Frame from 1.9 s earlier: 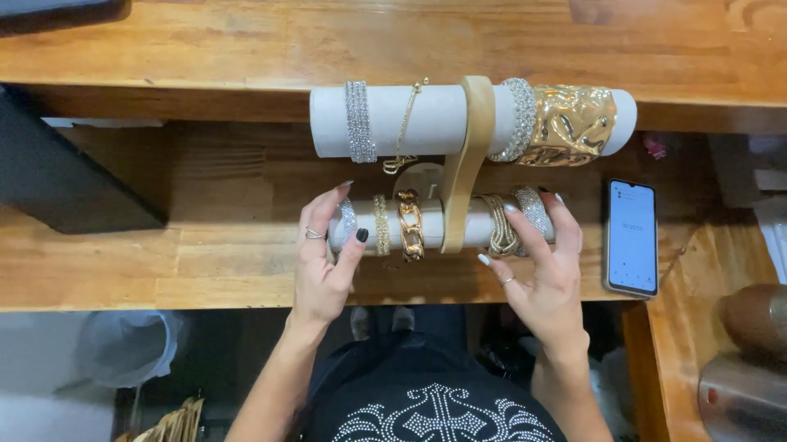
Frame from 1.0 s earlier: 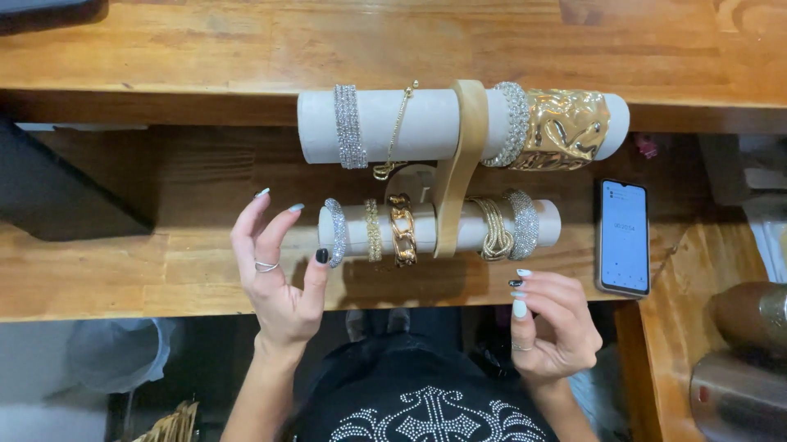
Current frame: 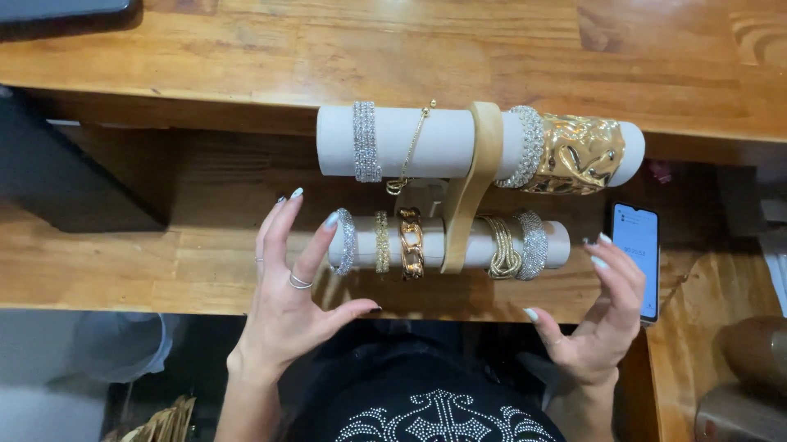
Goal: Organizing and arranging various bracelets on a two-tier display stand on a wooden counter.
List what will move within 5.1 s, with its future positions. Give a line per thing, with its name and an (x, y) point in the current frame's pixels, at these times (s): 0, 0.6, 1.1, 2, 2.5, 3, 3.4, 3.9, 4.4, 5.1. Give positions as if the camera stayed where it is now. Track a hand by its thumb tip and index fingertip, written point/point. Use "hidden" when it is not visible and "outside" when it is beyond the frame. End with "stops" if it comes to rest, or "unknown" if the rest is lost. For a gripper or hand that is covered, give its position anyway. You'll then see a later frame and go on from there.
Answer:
thin silver rhinestone bangle: (347, 242) (348, 242) (345, 237) (326, 226) (280, 238) stops
gold beaded bangle: (381, 242) (381, 242) (381, 242) (381, 242) (381, 242) (381, 242) (390, 235) (371, 244) (365, 242) (331, 234)
gold knot bracelet: (503, 247) (503, 247) (503, 247) (503, 247) (503, 247) (503, 247) (508, 250) (559, 248) (510, 269) (506, 215)
thick silver rhinestone cuff: (532, 244) (544, 245) (601, 248) hidden hidden hidden hidden hidden hidden hidden
left hand: (376, 303)/(334, 227) (356, 266)/(347, 210) (346, 261)/(339, 212) (316, 248)/(310, 216) (265, 238)/(267, 222) (311, 239)/(259, 197) (404, 281)/(400, 226) (380, 268)/(378, 225) (378, 269)/(377, 220) (350, 257)/(337, 219)
right hand: (532, 309)/(597, 264) (516, 277)/(547, 221) (566, 271)/(613, 218) (517, 300)/(616, 235) (484, 300)/(539, 245) (480, 280)/(504, 228) (490, 270)/(501, 223) (522, 273)/(552, 218) (506, 265)/(540, 228) (512, 283)/(544, 242)

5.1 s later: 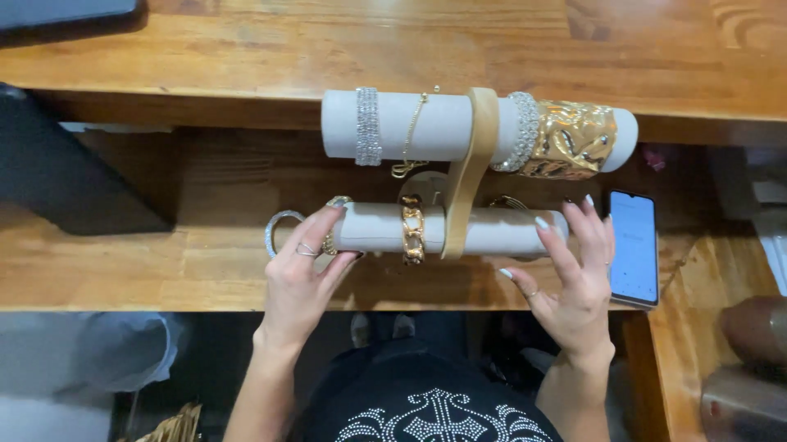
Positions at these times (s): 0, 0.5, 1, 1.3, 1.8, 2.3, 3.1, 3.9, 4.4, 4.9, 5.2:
gold beaded bangle: (333, 227) (306, 245) (301, 258) stops
gold chain-link bangle: (413, 230) (413, 230) (413, 230) (413, 230) (413, 230) (413, 230) (413, 230) (413, 230) (413, 230) (410, 225) (380, 233)
multi-row rhinestone bracelet: (368, 126) (368, 126) (368, 126) (368, 126) (366, 131) (358, 136) (359, 133) (296, 188) (315, 216) (309, 215) (309, 215)
wide hammered gold cuff: (572, 140) (572, 140) (572, 140) (572, 140) (619, 142) (581, 258) (562, 252) stops
left hand: (352, 250)/(338, 212) (320, 246)/(311, 212) (295, 231)/(279, 198) (375, 189)/(329, 121) (368, 162)/(366, 96) (360, 157)/(353, 98) (370, 163)/(371, 104) (322, 204)/(274, 163) (325, 235)/(299, 207) (428, 265)/(427, 221) (395, 252)/(390, 216)
right hand: (511, 269)/(540, 227) (511, 254)/(520, 227) (527, 259)/(552, 227) (533, 202)/(621, 124) (610, 174)/(629, 104) (560, 275)/(595, 241) (560, 275)/(679, 236) (479, 192)/(521, 124) (494, 186)/(531, 125) (443, 269)/(439, 221) (440, 254)/(445, 221)

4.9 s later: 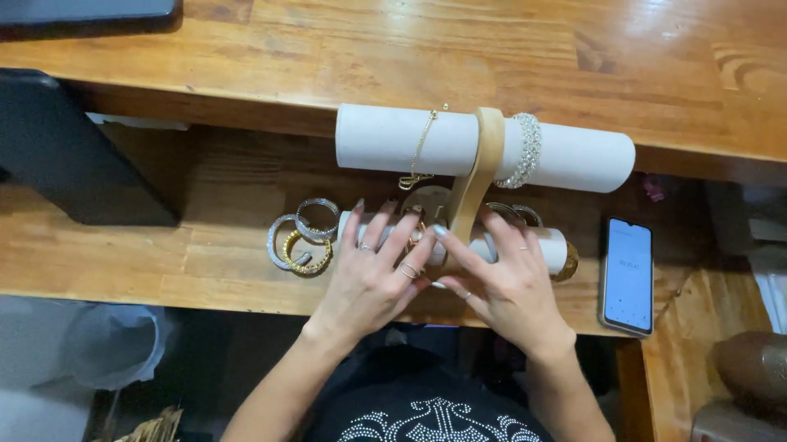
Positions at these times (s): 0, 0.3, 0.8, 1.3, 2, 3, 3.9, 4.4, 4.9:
gold chain-link bangle: (414, 233) (384, 240) (307, 239) (349, 252) stops
thin gold bow bracelet: (421, 149) (421, 149) (421, 149) (421, 149) hidden (375, 151) (364, 154) stops
chunky crystal bracelet: (525, 151) (525, 151) (525, 151) (525, 151) (534, 168) (621, 167) (638, 218) (581, 250) (567, 255)
left hand: (429, 275)/(431, 231) (397, 260)/(395, 223) (334, 262)/(295, 212) (359, 271)/(337, 226) (419, 164)/(453, 125) (385, 176)/(388, 98) (375, 175)/(378, 102) (386, 194)/(364, 82) (378, 188)/(353, 112)
right hand: (443, 279)/(443, 232) (441, 264)/(448, 232) (443, 262)/(455, 228) (450, 271)/(453, 229) (506, 195)/(538, 127) (575, 199)/(617, 133) (608, 241)/(655, 184) (561, 282)/(584, 217) (542, 290)/(577, 218)

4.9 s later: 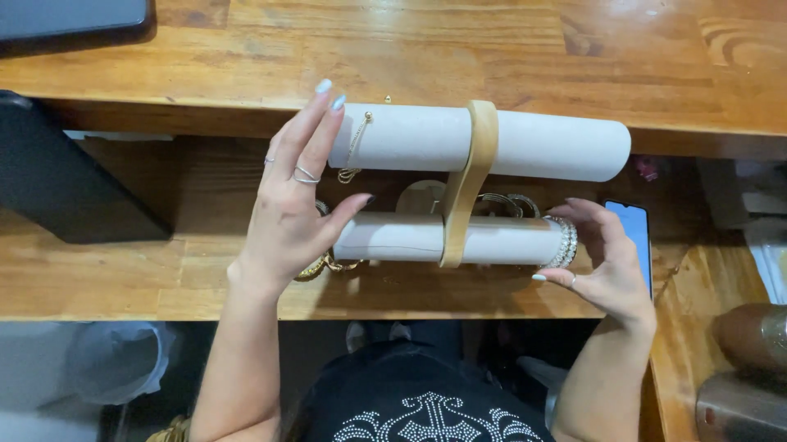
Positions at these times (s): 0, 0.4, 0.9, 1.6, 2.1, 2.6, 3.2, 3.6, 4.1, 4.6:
thin gold bow bracelet: (354, 147) (354, 147) (354, 147) (354, 147) (354, 147) (350, 154) (335, 144) (277, 134) (311, 252) (368, 293)
chunky crystal bracelet: (563, 243) (567, 248) (553, 240) (513, 239) (507, 244) stops
left hand: (369, 188)/(338, 113) (375, 274)/(336, 208) (368, 268)/(336, 216) (375, 271)/(343, 218) (355, 247)/(298, 183) (370, 188)/(392, 108) (332, 175)/(363, 107) (280, 144)/(285, 113) (300, 258)/(275, 216) (405, 324)/(340, 232)
right hand: (541, 279)/(571, 204) (539, 274)/(564, 221) (552, 249)/(543, 202) (512, 252)/(488, 220) (527, 321)/(531, 266) (442, 196)/(445, 129) (449, 188)/(457, 125) (456, 188)/(463, 128) (464, 283)/(478, 249) (402, 300)/(399, 290)

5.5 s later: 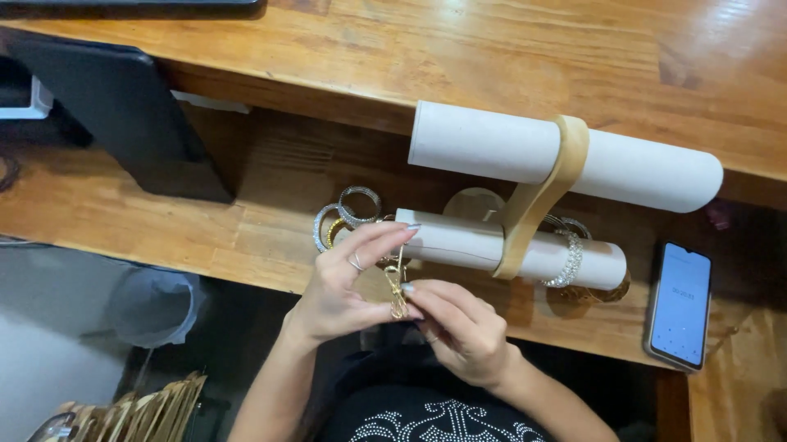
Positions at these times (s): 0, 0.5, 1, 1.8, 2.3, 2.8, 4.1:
thin gold bow bracelet: (398, 282) (372, 239) (409, 247) (483, 259) (478, 263) (493, 269) (465, 254)
left hand: (420, 315)/(410, 233) (393, 277)/(386, 205) (423, 279)/(422, 214) (468, 271)/(490, 227) (461, 269)/(499, 226) (481, 278)/(500, 229) (452, 266)/(459, 223)
right hand: (417, 315)/(413, 292) (515, 274)/(551, 241) (491, 274)/(536, 234) (492, 275)/(532, 235) (517, 279)/(551, 238) (536, 275)/(564, 246) (646, 292)/(658, 282)

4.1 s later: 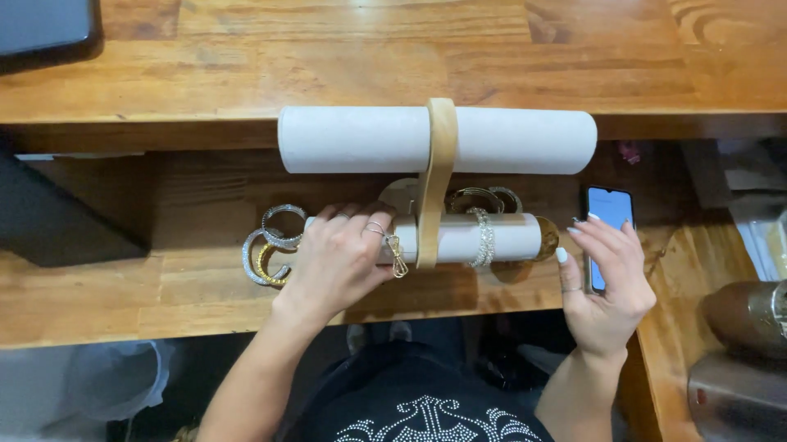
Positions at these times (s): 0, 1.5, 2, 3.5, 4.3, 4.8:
gold chain-link bangle: hidden (302, 256) (303, 259) (351, 265) (373, 149) (383, 138)
wide hammered gold cuff: (544, 238) (560, 146) (488, 142) (474, 176) stops
left hand: (389, 265)/(381, 222) (330, 265)/(322, 213) (333, 269)/(323, 215) (355, 294)/(328, 221) (385, 209)/(338, 159) (385, 170)/(369, 148)
right hand: (563, 249)/(571, 237) (584, 146)/(623, 110) (493, 153)/(507, 105) (388, 264)/(384, 226) (413, 100)/(379, 89) (435, 104)/(375, 88)

